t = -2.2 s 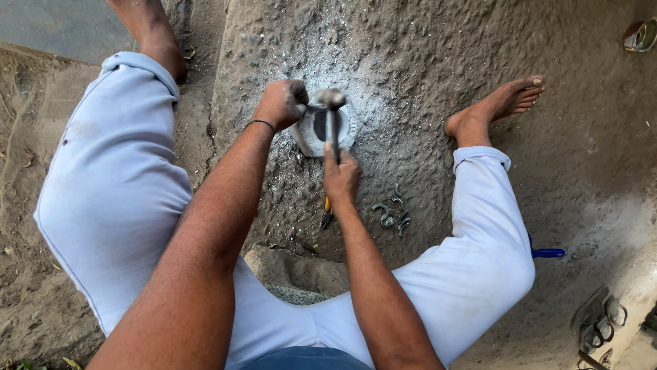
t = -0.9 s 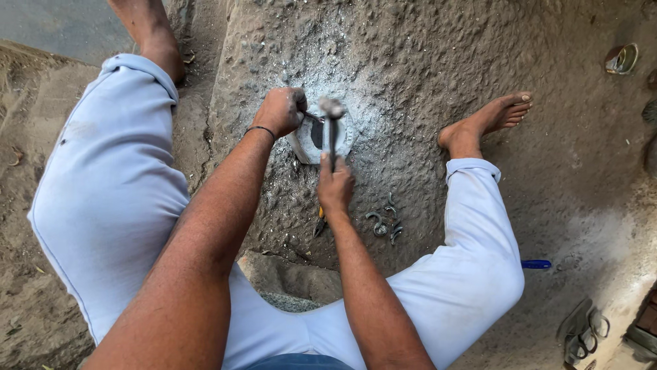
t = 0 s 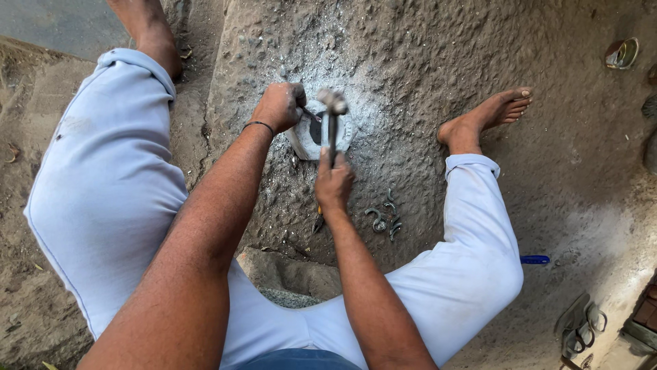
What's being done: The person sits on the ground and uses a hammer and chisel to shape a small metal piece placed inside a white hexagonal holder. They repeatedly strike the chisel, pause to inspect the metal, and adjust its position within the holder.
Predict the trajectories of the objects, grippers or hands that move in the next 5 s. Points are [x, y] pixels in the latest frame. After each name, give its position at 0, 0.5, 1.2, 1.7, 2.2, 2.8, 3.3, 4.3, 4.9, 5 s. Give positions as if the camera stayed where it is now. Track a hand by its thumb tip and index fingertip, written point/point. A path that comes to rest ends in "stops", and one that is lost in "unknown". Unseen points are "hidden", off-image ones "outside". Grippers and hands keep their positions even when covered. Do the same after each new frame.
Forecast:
ball-peen hammer: [333, 126] [329, 130] [298, 186] stops
small curved metal piece: [309, 113] [309, 114] [339, 122] [343, 141] hidden hidden [350, 142] stops
left hand: [296, 109]/[303, 104] [295, 109]/[302, 104] [332, 118]/[332, 116] [356, 130]/[356, 114] [393, 78]/[398, 79] [390, 66]/[398, 62] [385, 58]/[394, 55] [383, 58]/[386, 63] [379, 63]/[385, 59] [374, 63]/[384, 60]
right hand: [325, 151]/[324, 165] [323, 152]/[325, 169] [342, 136]/[337, 143] [335, 140]/[346, 131] [340, 154]/[342, 151] [340, 138]/[347, 138] [344, 139]/[349, 130] [343, 148]/[347, 144] [341, 149]/[346, 146] [344, 144]/[349, 143]

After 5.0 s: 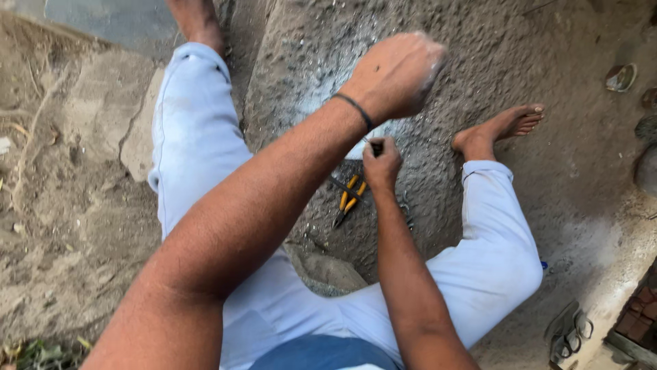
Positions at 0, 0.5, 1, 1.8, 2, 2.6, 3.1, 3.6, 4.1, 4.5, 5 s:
small curved metal piece: [369, 143] [360, 152] [402, 101] [423, 104] [427, 105] [358, 147] [352, 146] [356, 139] [356, 149] [357, 140] [353, 155]
left hand: [415, 72]/[424, 71] [411, 74]/[417, 74] [390, 78]/[403, 71] [423, 104]/[435, 92] [423, 105]/[442, 86] [404, 84]/[412, 59] [408, 87]/[413, 67] stops
right hand: [366, 146]/[370, 145] [361, 147]/[365, 147] [405, 117]/[410, 117] [425, 116]/[436, 111] [428, 115]/[437, 108] [361, 140]/[363, 142] [353, 145]/[358, 143] [349, 145]/[354, 141] [353, 150]/[356, 147] [356, 148]/[360, 145] [353, 152]/[355, 149]

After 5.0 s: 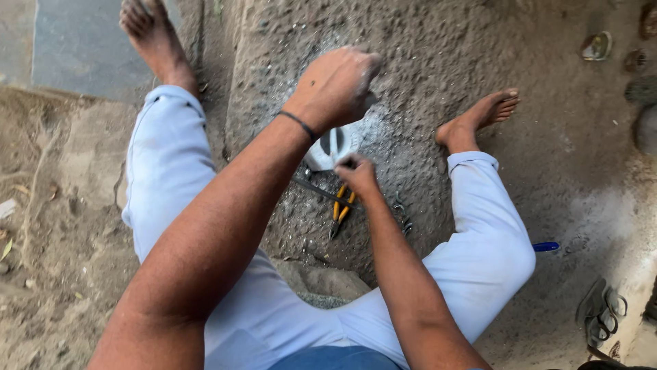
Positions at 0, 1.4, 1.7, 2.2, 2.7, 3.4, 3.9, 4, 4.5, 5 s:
small curved metal piece: [340, 164] [339, 156] [344, 153] [338, 158] [333, 160] [330, 161] [344, 145] [349, 148] stops
right hand: [339, 162]/[341, 158] [340, 162]/[342, 158] [340, 161]/[344, 157] [342, 165]/[341, 160] [335, 167]/[338, 164] [334, 167]/[340, 163] [346, 152]/[353, 148] [348, 155]/[354, 150] [353, 151]/[358, 148] [356, 150]/[362, 148]

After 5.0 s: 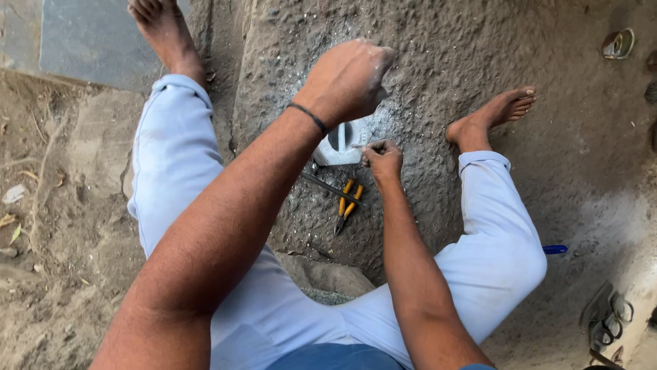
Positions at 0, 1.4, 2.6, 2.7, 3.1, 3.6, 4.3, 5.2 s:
small curved metal piece: [359, 147] [359, 141] [351, 149] [338, 153] [363, 124] [391, 106] [398, 104] [400, 106]
left hand: [373, 76]/[379, 74] [384, 89]/[379, 75] [364, 85]/[369, 81] [363, 83]/[370, 81] [356, 98]/[348, 96] [384, 114]/[380, 105] [388, 106]/[389, 106] [396, 113]/[400, 106]
right hand: [363, 145]/[370, 144] [362, 146]/[369, 145] [346, 154]/[350, 153] [343, 157]/[346, 155] [359, 129]/[367, 132] [369, 121]/[378, 125] [397, 114]/[411, 99] [410, 112]/[409, 108]

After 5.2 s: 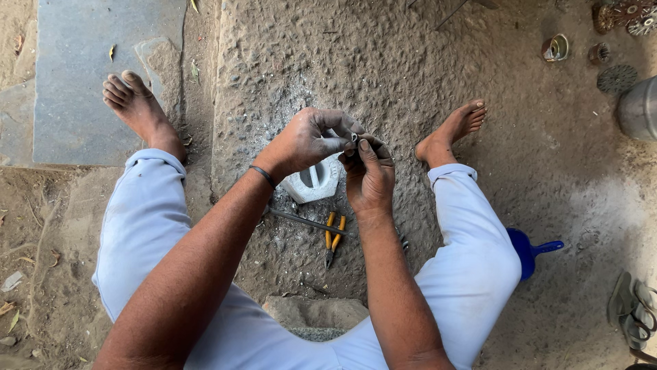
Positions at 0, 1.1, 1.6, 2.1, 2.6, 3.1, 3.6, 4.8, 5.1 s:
ball-peen hammer: [300, 219] [290, 225] [330, 173] [337, 162] [330, 166] [329, 168] [324, 171] [316, 176] [312, 182]
small curved metal piece: [353, 139] [296, 166] [298, 167] [299, 168] [298, 167] [295, 166] [298, 167] [297, 163] hidden
left hand: [350, 145]/[352, 138] [280, 171]/[290, 166] [286, 167]/[289, 163] [285, 168]/[289, 153] [286, 167]/[288, 152] [281, 165]/[286, 160] [284, 163]/[289, 153] [284, 164]/[289, 158] [287, 166]/[291, 163]
right hand: [363, 142]/[362, 139] [296, 234]/[305, 232] [334, 201]/[332, 213] [336, 189]/[331, 203] [329, 191]/[328, 207] [327, 193]/[327, 206] [322, 196]/[324, 210] [317, 198]/[322, 212] [314, 204]/[319, 217]

